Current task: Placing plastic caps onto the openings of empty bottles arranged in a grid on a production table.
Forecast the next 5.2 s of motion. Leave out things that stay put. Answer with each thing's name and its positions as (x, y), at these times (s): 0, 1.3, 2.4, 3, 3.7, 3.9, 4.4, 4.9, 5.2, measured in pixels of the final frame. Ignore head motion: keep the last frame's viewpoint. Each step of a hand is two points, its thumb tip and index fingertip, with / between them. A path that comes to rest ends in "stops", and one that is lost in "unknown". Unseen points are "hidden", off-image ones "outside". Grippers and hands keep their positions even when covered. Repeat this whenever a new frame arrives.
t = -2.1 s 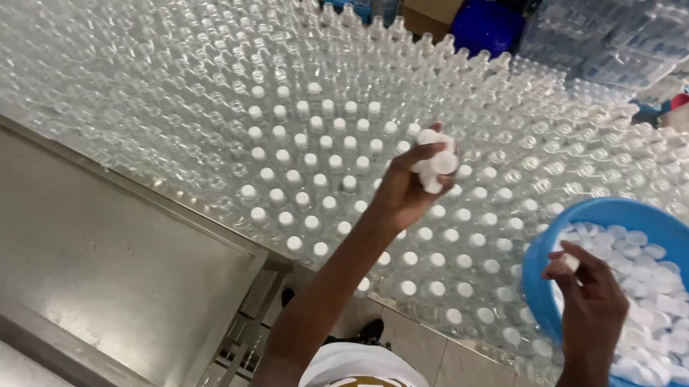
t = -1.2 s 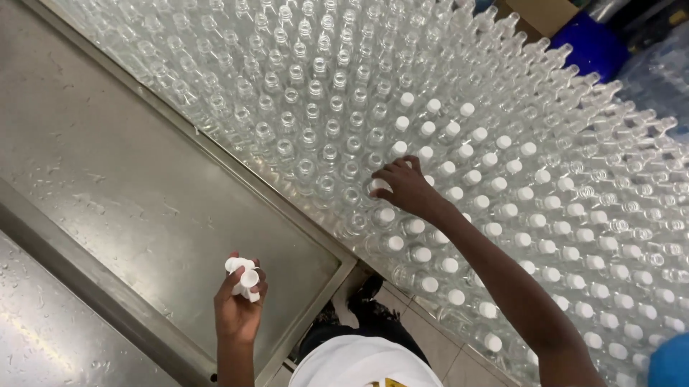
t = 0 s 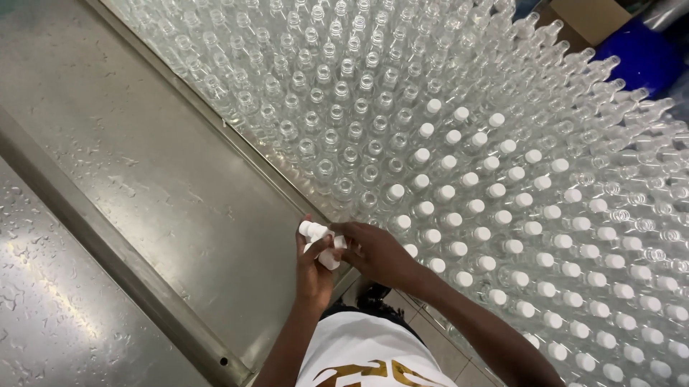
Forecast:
handful of white caps: (322, 243) (299, 240) (315, 230) (321, 234) (310, 238) (313, 237) (332, 241) (343, 244) (341, 243)
white bottle cap: (339, 243) (370, 196) stops
white bottle cap: hidden hidden hidden (328, 252) (374, 224) stops
left hand: (331, 235)/(309, 215) (307, 233)/(291, 218) (321, 226)/(313, 211) (329, 227)/(319, 215) (317, 232)/(308, 218) (320, 233)/(311, 218) (341, 246)/(337, 218) (336, 228)/(352, 219) (341, 222)/(353, 220)
right hand: (336, 253)/(329, 229) (363, 204)/(365, 195) (328, 258)/(316, 253) (330, 261)/(320, 252) (368, 231)/(367, 222) (369, 228)/(370, 224) (366, 236)/(356, 215) (358, 255)/(343, 243) (350, 257)/(338, 246)

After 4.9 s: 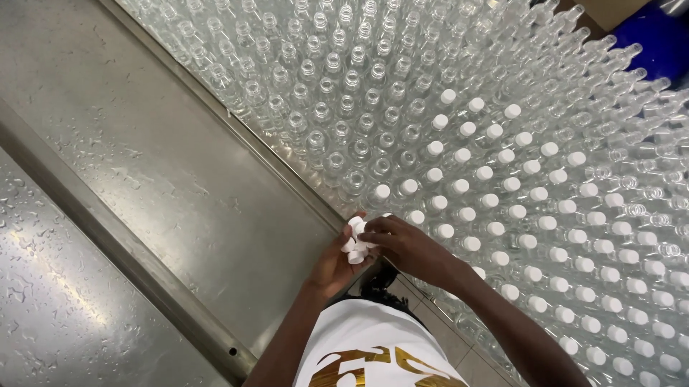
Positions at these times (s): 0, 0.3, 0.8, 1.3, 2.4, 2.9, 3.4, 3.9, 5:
handful of white caps: (357, 240) (354, 238) (344, 238) (318, 238) (345, 236) (342, 235) (326, 234) (329, 223) (340, 230)
white bottle cap: hidden hidden (419, 165) (410, 153) stops
white bottle cap: hidden hidden hidden hidden hidden (385, 191) (453, 68) stops
left hand: (350, 223)/(365, 214) (355, 217)/(366, 214) (343, 221)/(352, 215) (314, 225)/(322, 216) (343, 217)/(352, 213) (339, 220)/(348, 211) (321, 219)/(330, 209) (324, 209)/(333, 198) (337, 212)/(342, 205)
right hand: (373, 251)/(358, 239) (364, 252)/(352, 241) (415, 177)/(417, 155) (405, 152)/(406, 152) (360, 233)/(362, 228) (389, 201)/(390, 186) (441, 76)/(450, 65) (446, 66)/(442, 66) (371, 187)/(364, 178)

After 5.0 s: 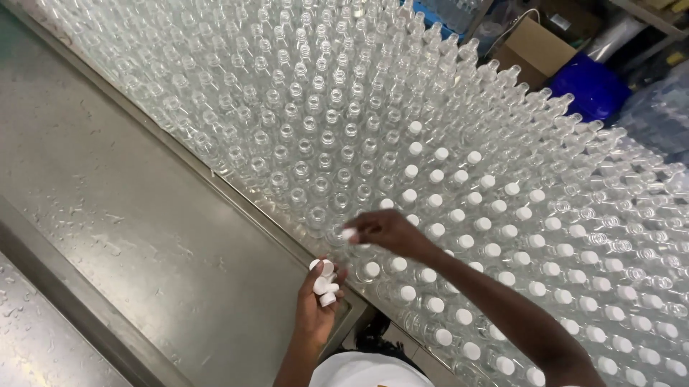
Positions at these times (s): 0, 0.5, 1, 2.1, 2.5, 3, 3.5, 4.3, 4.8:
handful of white caps: (325, 283) (304, 292) (308, 286) (360, 288) (326, 302) (308, 300) (314, 297) (335, 303) (340, 311)
white bottle cap: (348, 233) (395, 132) stops
left hand: (321, 265)/(325, 257) (299, 276)/(303, 272) (303, 271)/(307, 265) (351, 264)/(359, 262) (315, 279)/(327, 280) (295, 279)/(307, 280) (303, 275)/(313, 277) (318, 277)/(356, 271) (335, 282)/(356, 276)
right hand: (351, 239)/(344, 230) (396, 139)/(391, 121) (389, 130)/(388, 132) (365, 279)/(355, 265) (389, 164)/(397, 155) (385, 161)/(389, 147) (385, 156)/(386, 150) (346, 247)/(332, 236) (379, 203)/(370, 188)

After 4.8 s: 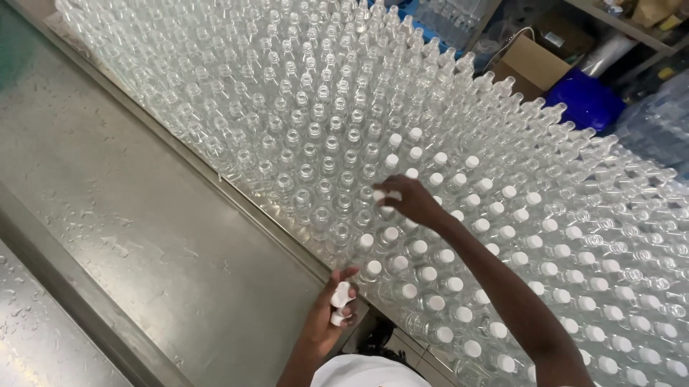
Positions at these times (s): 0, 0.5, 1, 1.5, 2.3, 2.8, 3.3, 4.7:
handful of white caps: (341, 303) (316, 300) (327, 294) (347, 292) (336, 301) (310, 306) (301, 301) (364, 296)
white bottle cap: (379, 196) (390, 180) stops
white bottle cap: hidden hidden hidden hidden (341, 269) (373, 141) stops
left hand: (336, 274)/(357, 270) (312, 276)/(323, 277) (321, 269)/(334, 271) (333, 265)/(350, 260) (330, 266)/(353, 282) (303, 279)/(321, 283) (292, 276)/(310, 279) (341, 262)/(376, 268)
right hand: (379, 201)/(370, 186) (387, 180)/(386, 181) (384, 181)/(379, 182) (346, 301)/(335, 274) (344, 272)/(331, 265) (364, 150)/(363, 139) (364, 144)/(364, 146) (393, 221)/(389, 207)

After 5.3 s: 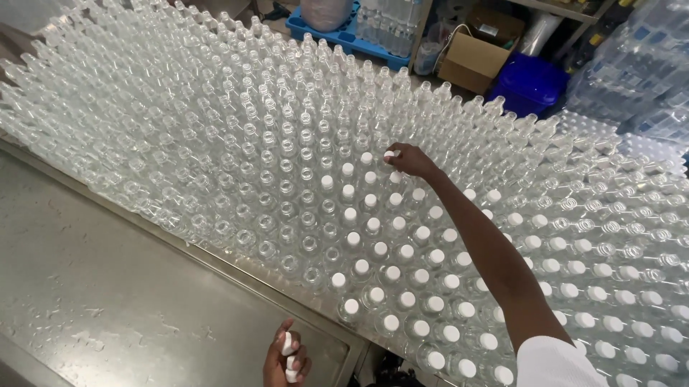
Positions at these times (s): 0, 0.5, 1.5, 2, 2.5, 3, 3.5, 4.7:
handful of white caps: (290, 357) (312, 345) (324, 363) (283, 378) (294, 365) (323, 344) (331, 352) (328, 345)
white bottle cap: hidden hidden (329, 297) (333, 204) stops
white bottle cap: hidden hidden hidden hidden hidden hidden (330, 299) (333, 227)
left hand: (282, 335)/(291, 320) (307, 332)/(313, 321) (318, 330)/(342, 315) (278, 352)/(286, 339) (290, 339)/(297, 328) (313, 320)/(331, 299) (310, 315)/(340, 306) (326, 329)/(330, 308)
right hand: (384, 158)/(386, 153) (385, 154)/(384, 153) (333, 304)/(319, 294) (328, 214)/(327, 200) (324, 207)/(324, 206) (324, 247)/(314, 230) (331, 307)/(316, 291) (330, 255)/(322, 238)

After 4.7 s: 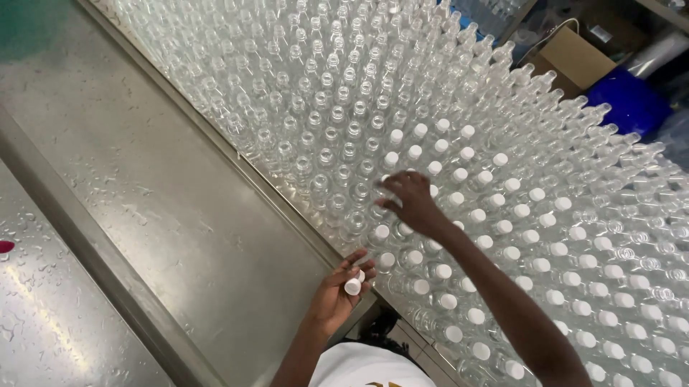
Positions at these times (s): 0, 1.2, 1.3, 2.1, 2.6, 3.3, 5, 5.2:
blue bowl of caps: hidden hidden hidden hidden hidden hidden outside (592, 327)
white bottle cap: hidden (320, 293) (324, 284) (350, 242) (365, 216) (356, 213) hidden hidden
left hand: (358, 269)/(364, 252) (319, 291)/(321, 269) (323, 285)/(325, 263) (357, 256)/(343, 236) (294, 279)/(305, 266) (297, 277)/(307, 273) unknown
right hand: (379, 204)/(376, 185) (377, 205)/(376, 203) (376, 202)/(377, 201) (356, 263)/(353, 251) (357, 222)/(360, 215) (354, 214)/(351, 215) outside outside

